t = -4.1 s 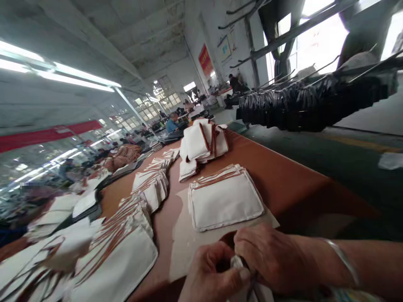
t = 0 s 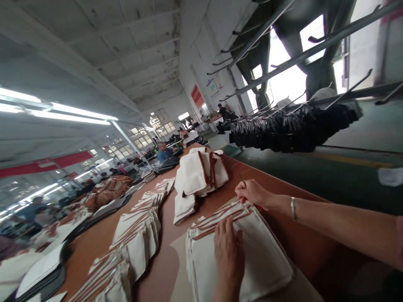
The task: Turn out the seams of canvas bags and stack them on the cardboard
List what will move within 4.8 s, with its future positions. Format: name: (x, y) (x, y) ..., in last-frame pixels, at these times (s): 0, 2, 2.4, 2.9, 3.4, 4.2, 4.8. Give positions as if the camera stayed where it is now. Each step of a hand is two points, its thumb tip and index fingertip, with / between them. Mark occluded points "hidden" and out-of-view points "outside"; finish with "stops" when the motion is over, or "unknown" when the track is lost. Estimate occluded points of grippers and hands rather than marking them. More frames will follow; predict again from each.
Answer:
thin metal awl: (244, 184) outside outside outside outside outside outside
white canvas bag with brown trim: (246, 256) hidden hidden hidden outside outside hidden

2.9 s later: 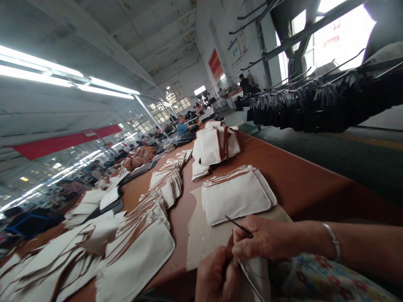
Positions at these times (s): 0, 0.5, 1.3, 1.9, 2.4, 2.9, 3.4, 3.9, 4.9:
thin metal awl: (239, 226) (241, 217) (244, 225) (255, 226) (266, 226) (254, 227) (239, 224) (247, 211) (249, 224)
white canvas bag with brown trim: (252, 275) (254, 272) (258, 277) (257, 280) (261, 279) (266, 278) (264, 277) (261, 273) (258, 263)
left hand: (234, 258)/(238, 274) (228, 260)/(234, 258) (228, 252)/(234, 263) (243, 247)/(247, 266) (251, 257)/(246, 273) (252, 262)/(247, 277) (241, 253)/(237, 269) (216, 280)/(206, 296) (246, 247)/(239, 249)
right hand: (239, 258)/(246, 255) (248, 250)/(243, 252) (253, 264)/(249, 261) (256, 258)/(257, 262) (258, 244)/(257, 249) (258, 263)/(263, 261) (249, 260)/(244, 249) (252, 235)/(251, 230) (250, 239)/(248, 239)

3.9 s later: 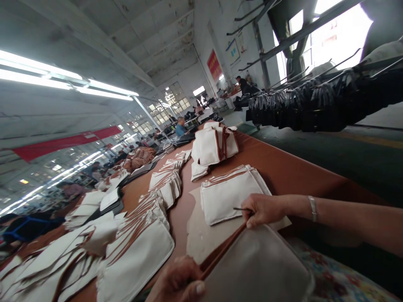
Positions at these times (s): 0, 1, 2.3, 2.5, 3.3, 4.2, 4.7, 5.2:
thin metal awl: (243, 210) (245, 222) (248, 204) (252, 206) (275, 217) (247, 214) (235, 165) (230, 143)
white canvas bag with brown trim: (255, 268) (253, 264) (259, 259) (260, 260) (267, 266) (257, 261) (229, 182) (219, 151)
left hand: (212, 275)/(202, 291) (241, 244)/(235, 246) (232, 234)/(241, 241) (234, 228)/(241, 245) (254, 239)/(251, 253) (245, 244)/(244, 257) unknown
right hand: (248, 232)/(247, 227) (245, 236)/(244, 236) (252, 229)/(246, 230) (253, 231)/(246, 231) (261, 229)/(256, 237) (242, 238)/(246, 240) unknown

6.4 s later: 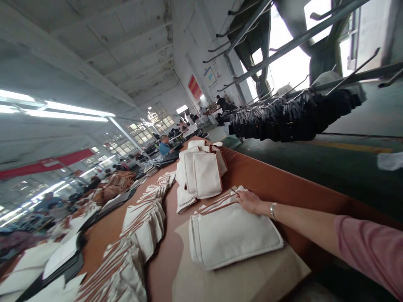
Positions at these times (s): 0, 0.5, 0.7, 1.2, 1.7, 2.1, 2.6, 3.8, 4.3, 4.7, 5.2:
thin metal awl: (237, 192) (229, 290) outside (259, 296) outside (257, 300) hidden outside outside (261, 250) outside
white canvas bag with brown trim: (239, 234) outside outside outside outside outside outside hidden outside outside hidden
right hand: (235, 200)/(237, 197) outside outside outside outside outside outside outside outside outside outside

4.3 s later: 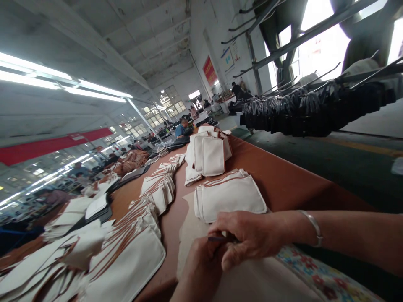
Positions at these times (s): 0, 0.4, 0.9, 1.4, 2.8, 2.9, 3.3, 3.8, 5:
thin metal awl: (219, 239) (244, 200) (236, 230) (241, 226) (250, 229) (250, 228) (247, 224) (244, 219) (225, 203)
white canvas bag with brown trim: (258, 281) (249, 272) (251, 279) (247, 271) (248, 269) (249, 270) (253, 275) (256, 266) (232, 239)
right hand: (230, 271)/(220, 246) (242, 228)/(244, 228) (234, 258)/(233, 253) (244, 257)/(246, 257) (245, 246)/(244, 249) (247, 248)/(247, 253) (258, 258)/(250, 260) (243, 240)/(258, 247) (222, 229)/(223, 218)

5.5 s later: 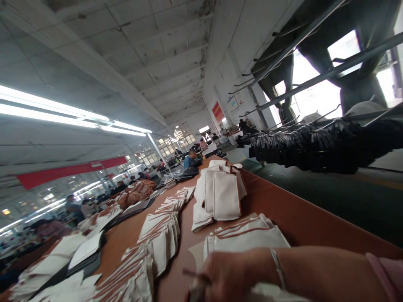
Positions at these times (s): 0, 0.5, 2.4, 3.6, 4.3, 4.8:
thin metal awl: (195, 275) (248, 185) outside outside outside outside
white canvas bag with brown trim: (264, 294) (208, 181) stops
white canvas bag with brown trim: (249, 242) (252, 249) outside hidden hidden hidden
right hand: (203, 300)/(207, 293) (243, 196)/(248, 201) outside outside outside outside

